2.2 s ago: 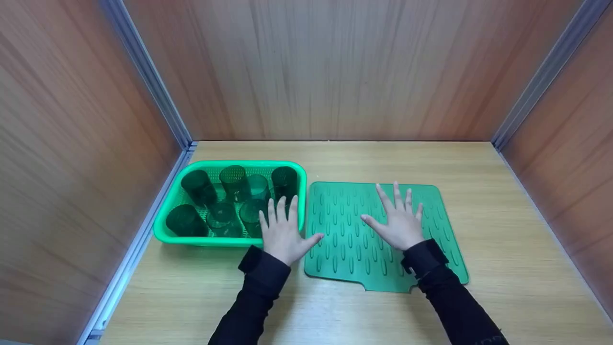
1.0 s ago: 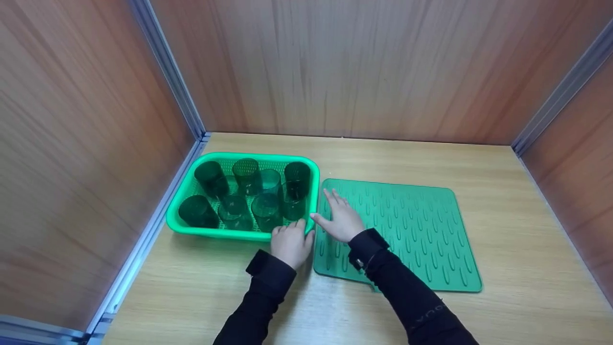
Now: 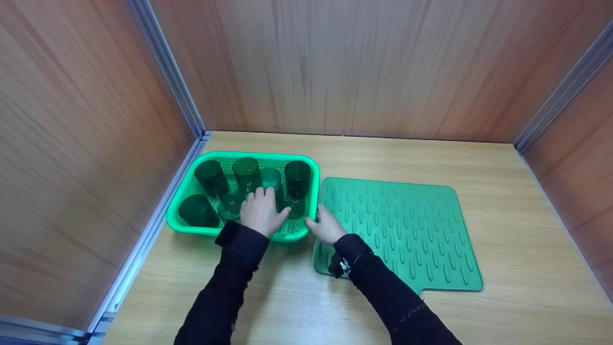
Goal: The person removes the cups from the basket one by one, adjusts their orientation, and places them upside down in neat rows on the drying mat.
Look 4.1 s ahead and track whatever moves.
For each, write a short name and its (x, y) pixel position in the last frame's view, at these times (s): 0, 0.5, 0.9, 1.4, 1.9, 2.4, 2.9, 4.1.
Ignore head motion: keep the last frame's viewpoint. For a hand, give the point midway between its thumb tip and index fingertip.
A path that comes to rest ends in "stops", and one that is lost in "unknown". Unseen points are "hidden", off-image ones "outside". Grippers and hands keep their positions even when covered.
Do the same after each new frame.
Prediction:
amber plastic cup: (268, 212) (269, 214) (271, 215) (274, 214) (289, 203) (310, 199) (334, 204) (377, 195)
left hand: (276, 201) (275, 207) (275, 212) (271, 206) (282, 198) (300, 200) (321, 205) (341, 252)
right hand: (304, 212) (308, 211) (305, 212) (305, 212) (305, 212) (331, 195) (346, 187) (384, 182)

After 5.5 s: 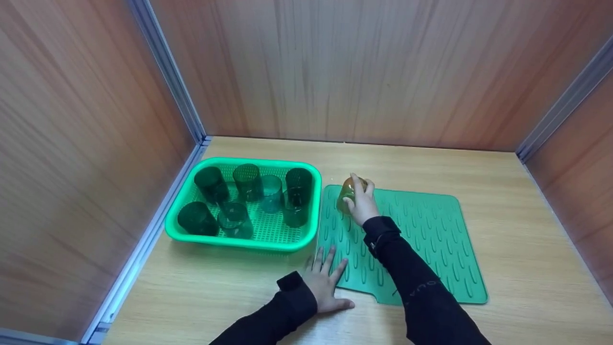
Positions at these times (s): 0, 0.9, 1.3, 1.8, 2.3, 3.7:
left hand: (346, 281) (346, 282) (346, 281) (345, 279) (326, 226) unknown
right hand: (344, 185) (340, 186) (344, 180) (341, 185) (328, 201) unknown

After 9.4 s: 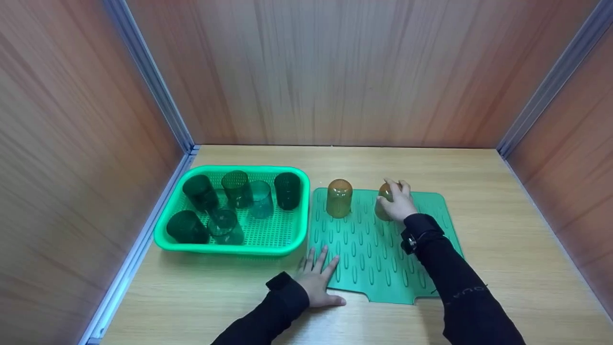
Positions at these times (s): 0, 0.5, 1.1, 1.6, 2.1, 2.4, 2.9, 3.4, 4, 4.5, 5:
dark smoky plastic cup: (287, 191) (287, 191) (287, 191) (287, 191) (287, 191) (287, 191) (287, 191) (286, 185) (281, 192) (286, 188) (304, 198)
right hand: (379, 187) (382, 174) (369, 176) (341, 193) (311, 210) (303, 216) (300, 218) (298, 219) (295, 225) (295, 222) (301, 215)

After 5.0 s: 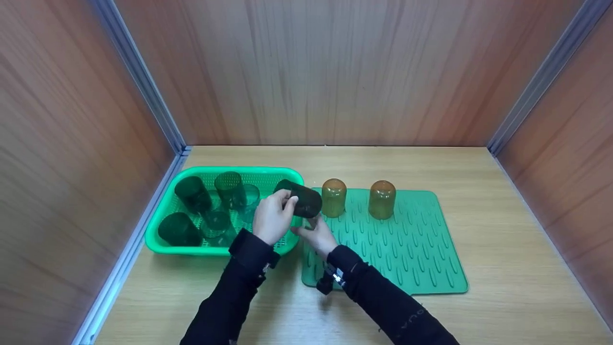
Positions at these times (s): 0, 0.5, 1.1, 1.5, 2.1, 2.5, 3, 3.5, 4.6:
dark smoky plastic cup: (299, 199) (319, 206) (339, 215) (347, 219) (381, 206) (400, 195) (429, 179) (430, 188) (426, 203)
left hand: (292, 197) (304, 203) (320, 214) (328, 226) (335, 261) (337, 277) unknown
right hand: (295, 215) (334, 189) (339, 202) (345, 206) (381, 194) (403, 184) (433, 175) (429, 181) (423, 192)

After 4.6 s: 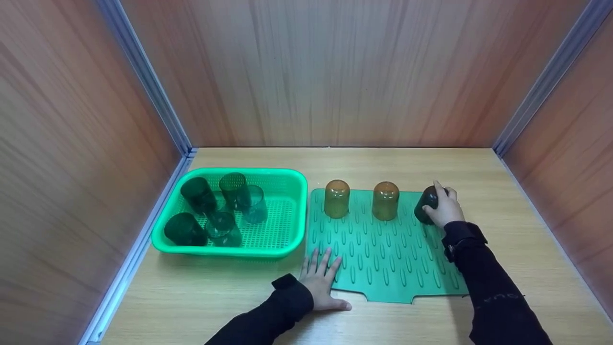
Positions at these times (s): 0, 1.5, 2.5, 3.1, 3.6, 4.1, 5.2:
blue translucent plastic cup: (254, 204) (254, 204) hidden hidden (255, 198) (258, 198) (318, 188)
left hand: (341, 281) (341, 270) (286, 184) (268, 195) (261, 205) (264, 204) (309, 197)
right hand: (427, 193) (360, 215) (303, 224) (292, 225) (293, 225) (293, 228) (322, 206)

